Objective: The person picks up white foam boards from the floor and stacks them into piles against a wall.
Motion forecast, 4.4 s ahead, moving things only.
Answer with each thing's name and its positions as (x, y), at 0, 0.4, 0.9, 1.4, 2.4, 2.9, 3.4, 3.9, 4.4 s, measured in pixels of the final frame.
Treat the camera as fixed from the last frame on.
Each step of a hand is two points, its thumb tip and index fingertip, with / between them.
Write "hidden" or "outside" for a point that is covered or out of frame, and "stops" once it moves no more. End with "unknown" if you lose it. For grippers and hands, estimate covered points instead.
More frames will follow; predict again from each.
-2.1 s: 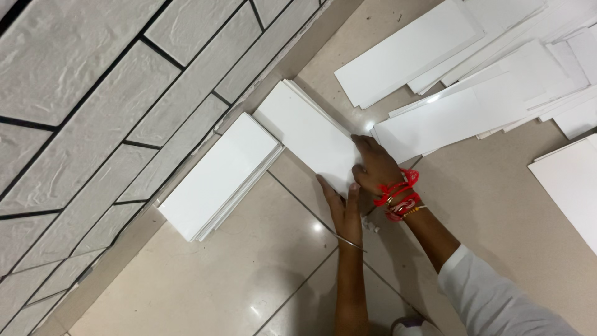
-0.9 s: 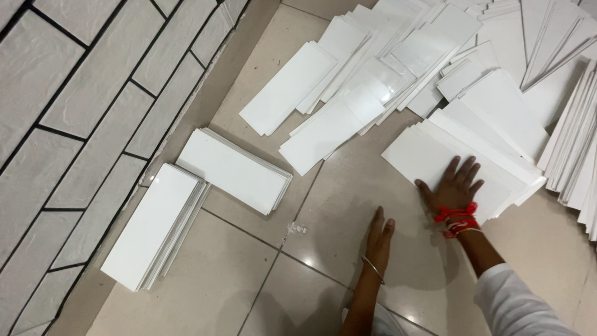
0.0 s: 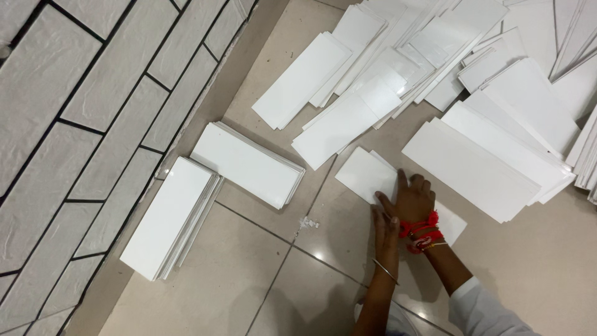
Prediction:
bunch of white foam boards: (399, 196) (385, 203) (381, 207) (328, 203) (236, 169) (243, 169) (237, 170) (239, 165) (244, 163)
left hand: (393, 218)/(374, 205) (384, 216)/(364, 205) (361, 219)/(348, 207) (317, 211)/(306, 200) (237, 183)/(224, 188) (232, 170)/(217, 175) (234, 173)/(223, 180) (289, 173)/(266, 167) (411, 208)/(405, 199)
right hand: (378, 194)/(405, 170) (385, 188)/(393, 183) (383, 207)/(374, 198) (365, 222)/(360, 215) (263, 164)/(267, 151) (248, 142)/(253, 147) (232, 167)/(246, 146) (358, 182)/(355, 160) (454, 181)/(500, 154)

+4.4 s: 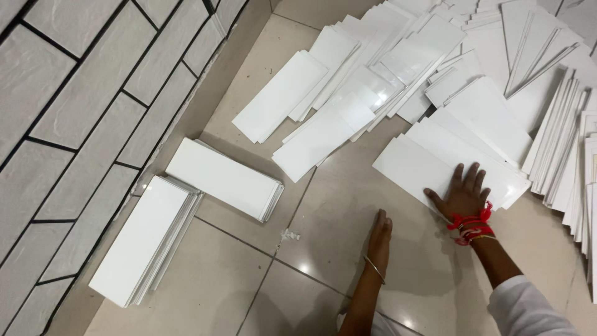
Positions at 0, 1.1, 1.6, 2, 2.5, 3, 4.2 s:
bunch of white foam boards: (437, 182) (368, 198) (366, 199) (362, 202) (365, 200) (365, 198) (286, 206)
left hand: (388, 218)/(381, 209) (371, 222)/(353, 211) (367, 221)/(349, 211) (369, 221)/(348, 211) (368, 221)/(347, 210) (368, 215)/(335, 202) (244, 296)/(216, 228)
right hand: (425, 191)/(464, 165) (372, 203)/(391, 188) (371, 203)/(387, 184) (361, 192)/(381, 182) (359, 185)/(382, 183) (370, 198)/(373, 190) (280, 232)/(276, 215)

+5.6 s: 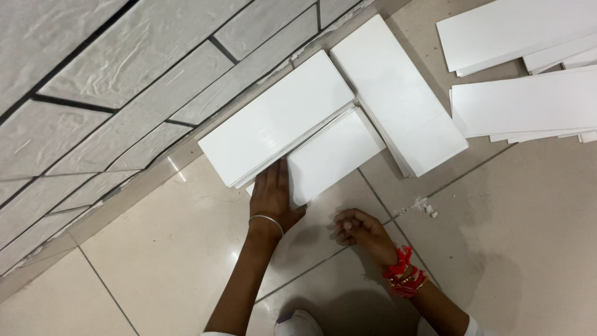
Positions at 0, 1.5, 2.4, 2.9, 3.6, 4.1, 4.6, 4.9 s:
bunch of white foam boards: (319, 161) (308, 150) stops
bunch of white foam boards: (527, 105) (527, 105) (556, 156) (578, 177) (318, 224) (330, 198) (343, 182) (332, 181)
left hand: (306, 209)/(278, 156) (445, 208)/(441, 186) (405, 246)/(408, 216) (466, 300)/(435, 202) (331, 249)/(299, 213) (288, 241)/(279, 220) (323, 243)/(288, 196) (322, 229)/(300, 190)
right hand: (346, 223)/(338, 220) outside (573, 191)/(596, 129) (531, 233)/(557, 163) (350, 254)/(349, 197) (372, 200)/(342, 187) (363, 205)/(342, 184) (368, 195)/(351, 180)

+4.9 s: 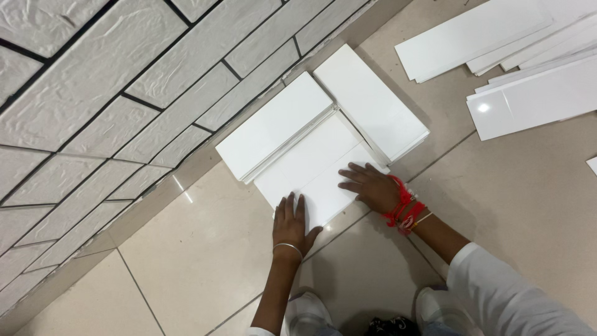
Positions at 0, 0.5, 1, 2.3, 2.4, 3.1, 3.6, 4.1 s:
bunch of white foam boards: hidden hidden hidden outside outside outside outside (531, 230)
left hand: (320, 229)/(298, 196) (320, 227)/(300, 193) (322, 227)/(303, 195) (345, 239)/(346, 219) (349, 237)/(350, 217) (493, 131)/(492, 111) outside/(577, 251) (558, 258)/(525, 223)
right hand: (359, 197)/(342, 185) (357, 197)/(342, 183) (351, 207)/(337, 193) (478, 243)/(468, 220) (470, 229)/(461, 206) outside outside (553, 259)/(594, 252)

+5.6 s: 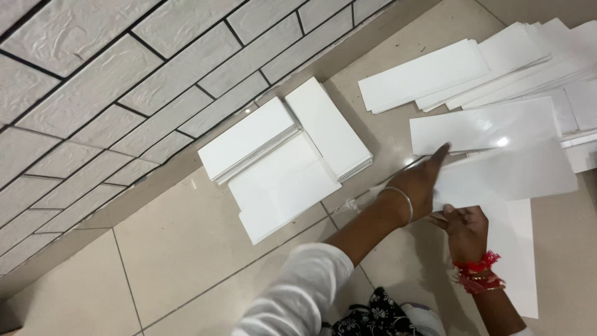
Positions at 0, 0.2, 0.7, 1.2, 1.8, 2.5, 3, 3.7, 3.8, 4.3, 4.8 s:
bunch of white foam boards: (485, 179) (448, 149) (320, 169) (292, 165) (294, 162) (294, 160) (288, 153) stops
bunch of white foam boards: (508, 252) (508, 252) (508, 252) (508, 252) (508, 252) (508, 252) (508, 252) (487, 226) (485, 226) (524, 193) (524, 201)
bunch of white foam boards: (480, 126) (480, 126) (480, 126) (480, 126) (480, 126) (480, 126) (480, 126) (480, 126) (480, 126) (480, 126) (493, 135)
left hand: (428, 195)/(443, 143) (420, 204)/(425, 122) (300, 208)/(300, 150) (281, 192)/(280, 152) (289, 183)/(290, 170) (291, 179)/(289, 168) (366, 188)/(369, 173) (387, 196)/(390, 179) (383, 192)/(386, 175) (431, 154)/(435, 135) (507, 161)/(512, 108)
right hand: (450, 204)/(448, 206) (424, 191)/(430, 190) (383, 195)/(359, 183) (352, 196)/(333, 181) (344, 192)/(326, 177) (350, 200)/(328, 179) (449, 206)/(436, 182) (461, 246)/(515, 227) (464, 242)/(523, 223) (520, 212)/(516, 208) (518, 216)/(514, 214)

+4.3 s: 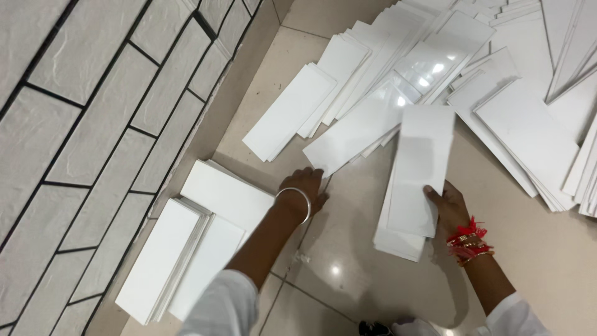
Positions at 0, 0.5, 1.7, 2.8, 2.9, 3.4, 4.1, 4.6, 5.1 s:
bunch of white foam boards: (416, 180) (423, 184) (370, 187) (352, 241) (352, 239) (324, 236) (198, 283) (194, 275) (194, 269)
bunch of white foam boards: (356, 128) (366, 136) (363, 202) (353, 240) (353, 238) (324, 236) (199, 282) (194, 275) (194, 269)
left hand: (325, 196)/(317, 175) (390, 152)/(363, 109) (387, 247)/(322, 192) (379, 244)/(317, 218) (381, 241)/(322, 216) (335, 269)/(313, 199) (224, 295)/(186, 261) (222, 276)/(186, 249) (222, 280)/(184, 269)
right hand: (428, 189)/(424, 185) (430, 191)/(427, 188) (386, 225)/(384, 207) (353, 252)/(346, 232) (358, 248)/(348, 231) (372, 226)/(379, 201) (284, 300)/(275, 279) (289, 312)/(273, 297) (285, 315)/(273, 303)

